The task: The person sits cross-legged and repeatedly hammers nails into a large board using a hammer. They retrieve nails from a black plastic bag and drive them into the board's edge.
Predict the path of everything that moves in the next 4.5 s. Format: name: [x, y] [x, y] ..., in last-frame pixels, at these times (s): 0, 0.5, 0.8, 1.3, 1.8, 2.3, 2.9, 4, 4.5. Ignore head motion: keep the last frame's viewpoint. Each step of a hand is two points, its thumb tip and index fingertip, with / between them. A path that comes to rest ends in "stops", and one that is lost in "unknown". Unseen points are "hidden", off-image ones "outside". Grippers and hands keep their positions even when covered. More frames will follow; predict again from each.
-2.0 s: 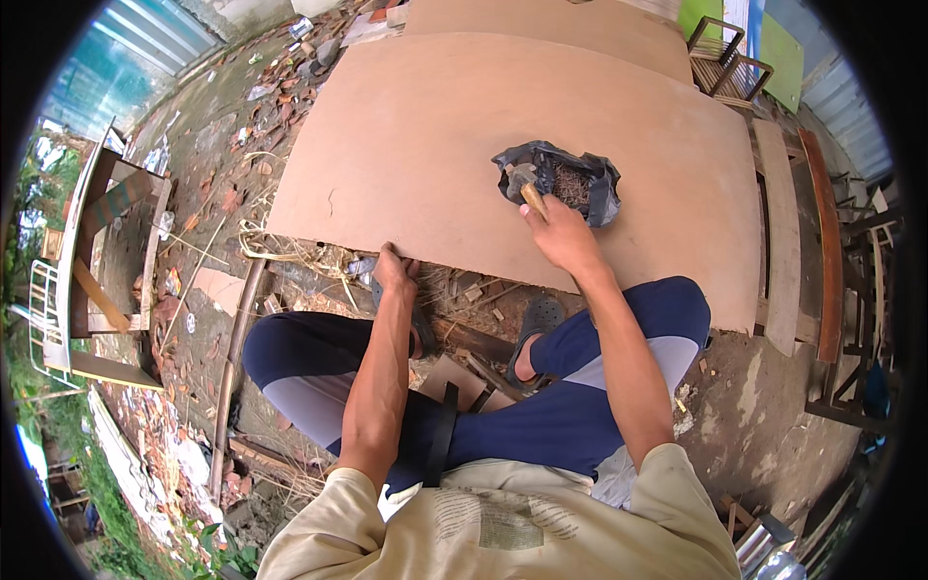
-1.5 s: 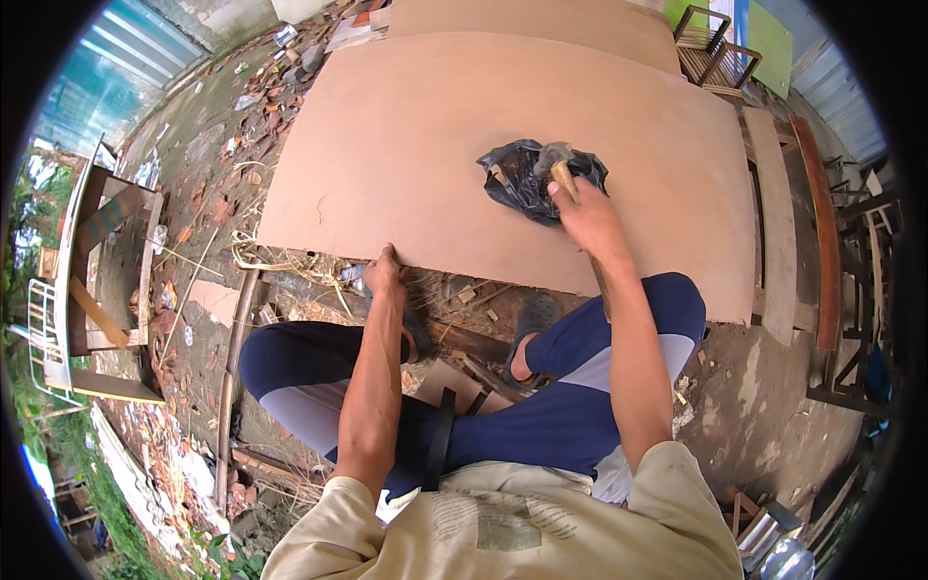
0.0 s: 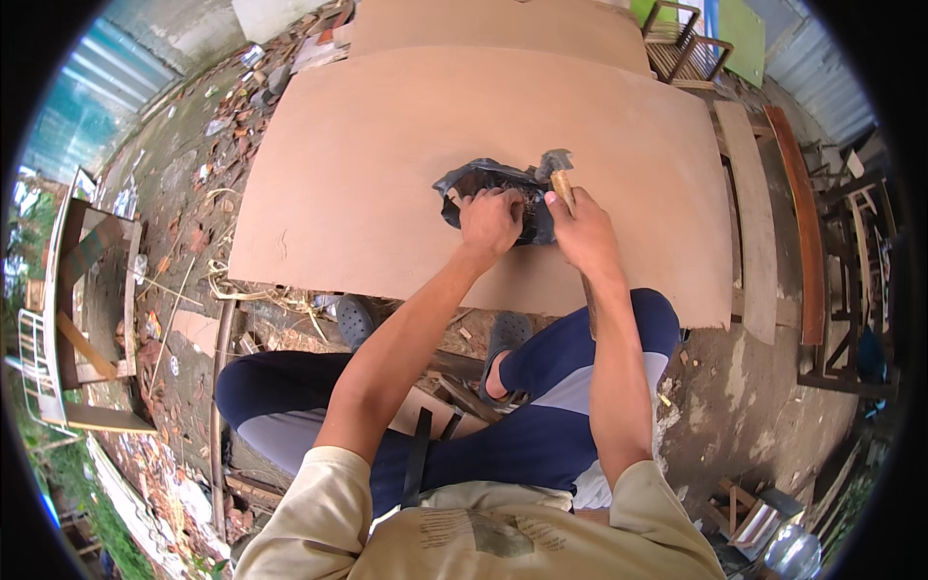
claw hammer with wooden handle: [563, 188] [500, 217] [449, 261] [445, 260] [381, 261] [338, 263] [340, 256] [374, 261] [329, 265]
small metal nail: hidden [351, 239] [319, 271] [326, 270] [333, 270] [333, 268] [335, 268] hidden hidden
left hand: [514, 209]/[515, 205] [362, 230]/[362, 230] [324, 266]/[324, 263] [330, 266]/[329, 263] [333, 268]/[330, 265] [335, 270]/[331, 266] [337, 270]/[334, 266] [313, 261]/[307, 274] [323, 259]/[327, 267]
right hand: [551, 194]/[565, 208] [484, 222]/[500, 232] [439, 270]/[459, 266] [434, 271]/[456, 268] [374, 273]/[393, 267] [332, 272]/[347, 265] [334, 268]/[349, 260] [371, 276]/[376, 263] [336, 282]/[336, 258]

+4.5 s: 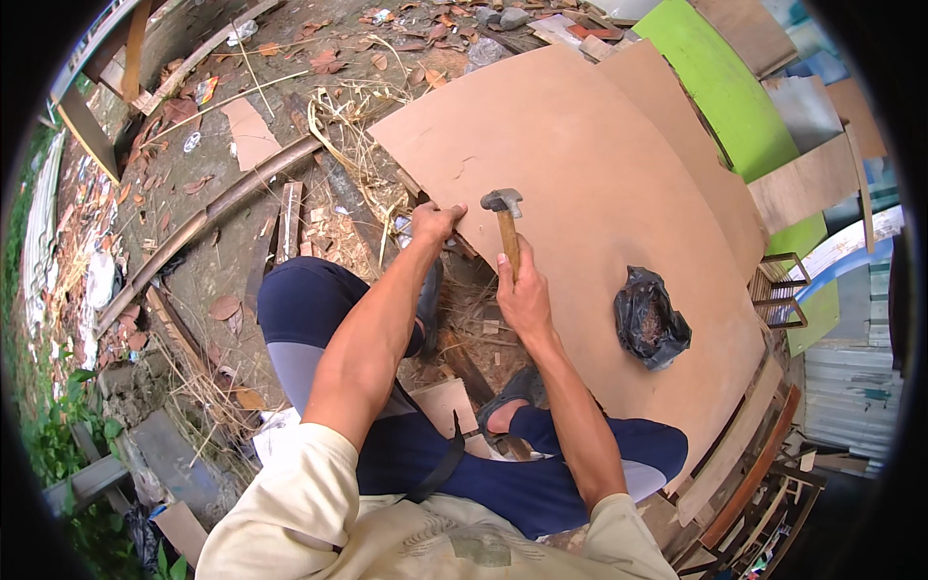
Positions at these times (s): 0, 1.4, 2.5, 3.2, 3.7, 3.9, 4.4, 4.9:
claw hammer with wooden handle: [508, 235] [514, 251] [496, 245] [498, 249] [515, 260] [562, 289] [602, 319] [536, 274]
left hand: [465, 206]/[455, 212] [465, 206]/[455, 211] [463, 206]/[453, 212] [460, 203]/[450, 212] [463, 205]/[443, 205] [467, 214]/[427, 200] [487, 248]/[435, 208] [469, 243]/[433, 224]
right hand: [503, 256]/[514, 235] [505, 268]/[520, 247] [490, 266]/[502, 252] [482, 264]/[495, 261] [510, 280]/[522, 287] [559, 312]/[568, 319] [595, 339]/[598, 345] [533, 298]/[540, 299]

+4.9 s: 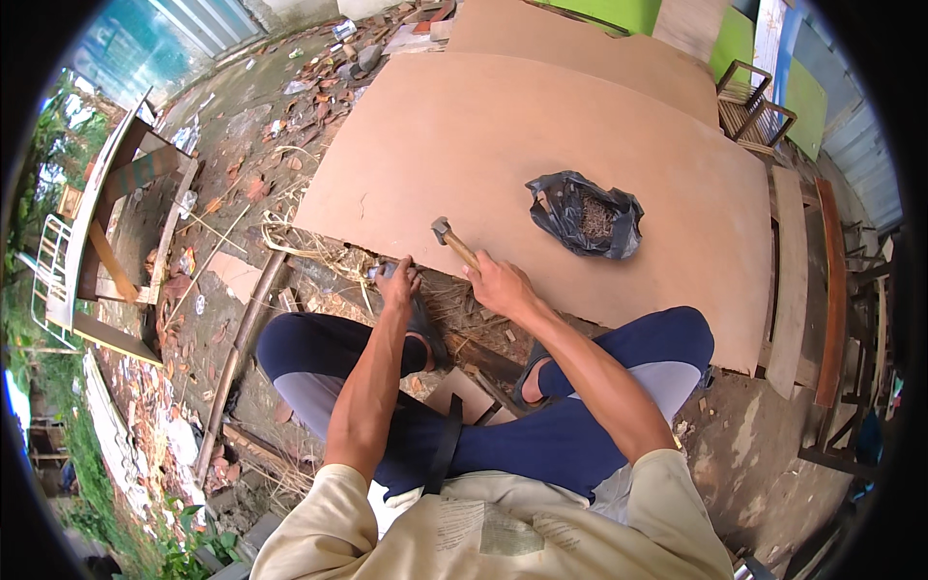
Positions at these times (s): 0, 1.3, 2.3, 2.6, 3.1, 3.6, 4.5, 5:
claw hammer with wooden handle: [460, 248] [447, 251] [520, 265] [522, 262] [529, 254] [615, 219] [617, 219] [543, 205]
left hand: [413, 257]/[386, 260] [418, 255]/[402, 259] [428, 259]/[392, 259] [425, 256]/[387, 239] [431, 249]/[391, 246] [578, 226]/[583, 216] [594, 215]/[589, 211] [479, 190]/[477, 191]
right hand: [467, 268]/[480, 266] [456, 272]/[470, 266] [525, 284]/[541, 289] [530, 285]/[547, 288] [538, 277]/[553, 282] [611, 238]/[622, 249] [614, 237]/[624, 249] [538, 224]/[553, 230]

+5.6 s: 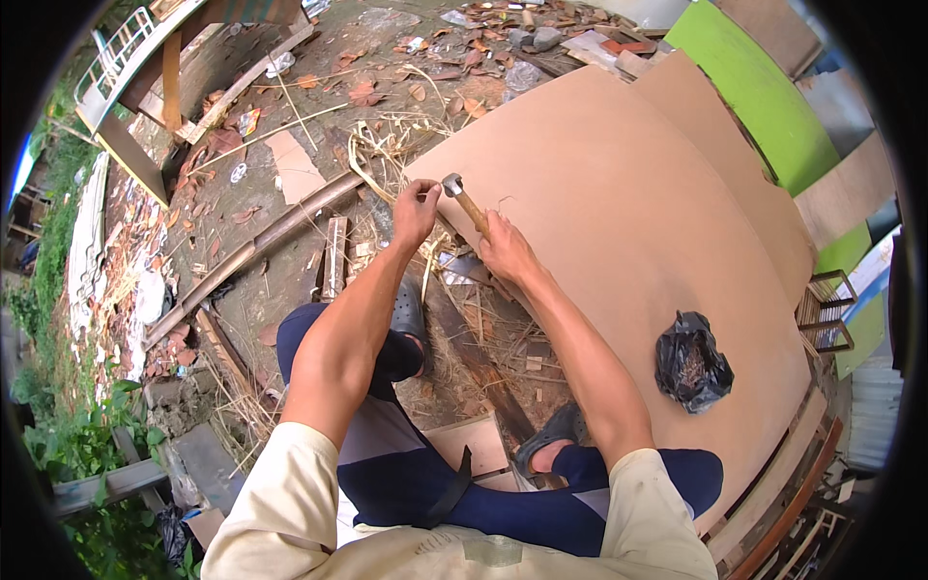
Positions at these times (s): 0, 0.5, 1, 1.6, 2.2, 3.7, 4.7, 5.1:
small metal nail: [431, 190] [442, 196] [429, 200] [437, 205] [456, 209] [465, 210] stops
left hand: [441, 189]/[438, 189] [447, 192]/[445, 191] [449, 195]/[447, 196] [445, 201]/[444, 203] [458, 210]/[456, 207] [463, 214]/[462, 208] stops

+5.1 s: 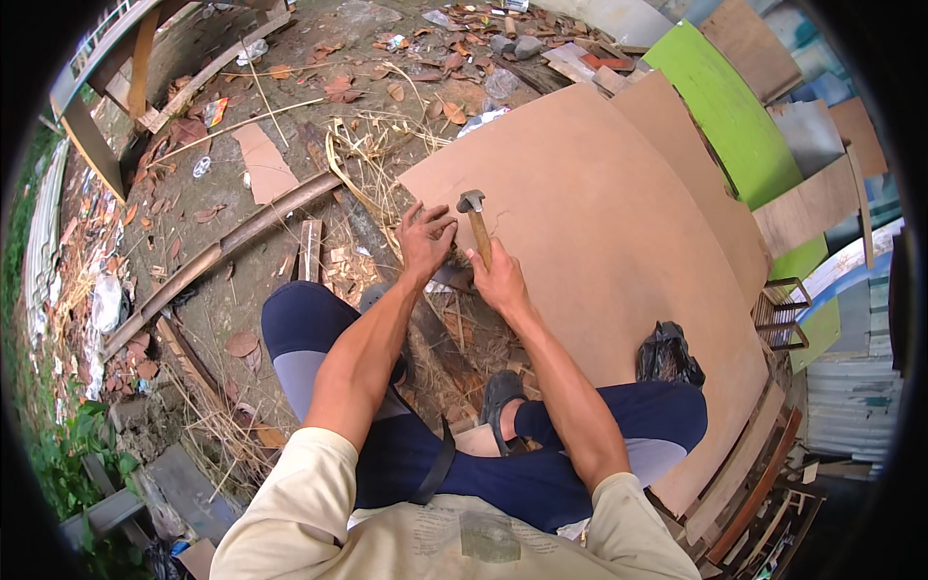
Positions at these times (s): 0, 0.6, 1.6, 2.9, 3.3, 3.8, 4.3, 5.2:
claw hammer with wooden handle: [478, 229] [476, 234] [477, 235] [465, 229] [496, 239] [595, 276] [668, 387] [663, 384]
left hand: [453, 228]/[450, 222] [449, 208]/[431, 207] [447, 208]/[435, 210] [443, 209]/[431, 210] [430, 194]/[429, 199] [497, 205]/[483, 184] [655, 358]/[660, 353] [646, 349]/[647, 349]
right hand: [469, 251]/[485, 253] [470, 253]/[484, 253] [470, 250]/[483, 258] [460, 251]/[472, 259] [491, 260]/[505, 268] [583, 289]/[588, 302] [654, 376]/[657, 383] [646, 376]/[648, 383]

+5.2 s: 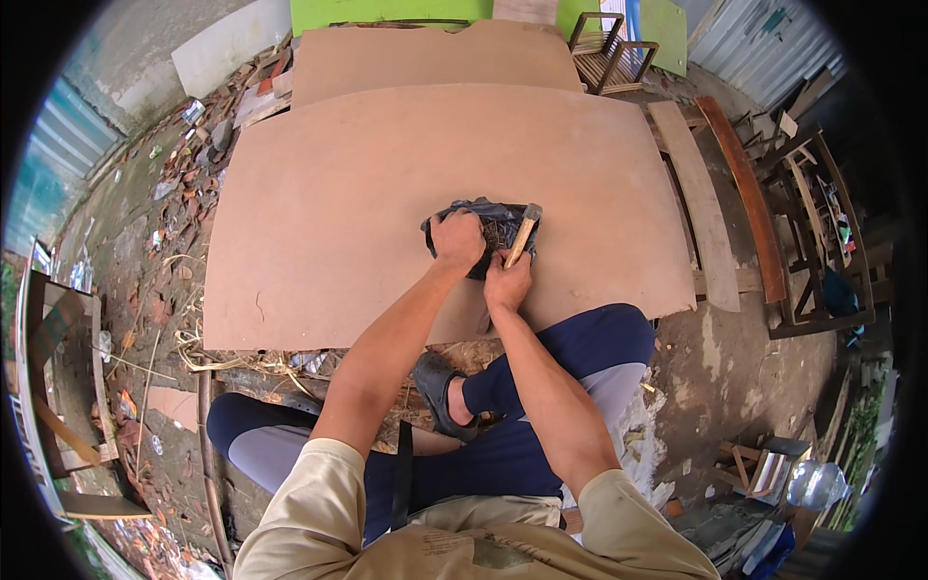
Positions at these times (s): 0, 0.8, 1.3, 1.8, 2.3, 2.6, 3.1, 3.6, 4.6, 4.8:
claw hammer with wooden handle: [521, 239] [457, 212] [292, 284] [305, 295] [307, 293] [273, 314] [250, 323] [254, 323] [251, 327] [246, 321]
small metal nail: hidden [419, 237] [295, 322] [241, 336] [250, 333] [249, 331] [252, 329] [253, 330] hidden hidden
left hand: [473, 234]/[476, 231] [414, 235]/[416, 239] [297, 324]/[295, 326] [243, 338]/[243, 334] [250, 334]/[249, 332] [250, 333]/[247, 331] [253, 332]/[250, 329] [253, 332]/[250, 330] [249, 325]/[249, 327] [250, 323]/[252, 325]
right hand: [497, 252]/[507, 254] [425, 233]/[436, 233] [291, 318]/[305, 311] [305, 323]/[316, 318] [305, 322]/[318, 315] [277, 335]/[294, 328] [255, 342]/[271, 331] [260, 339]/[275, 330] [259, 342]/[270, 331] [251, 340]/[260, 330]

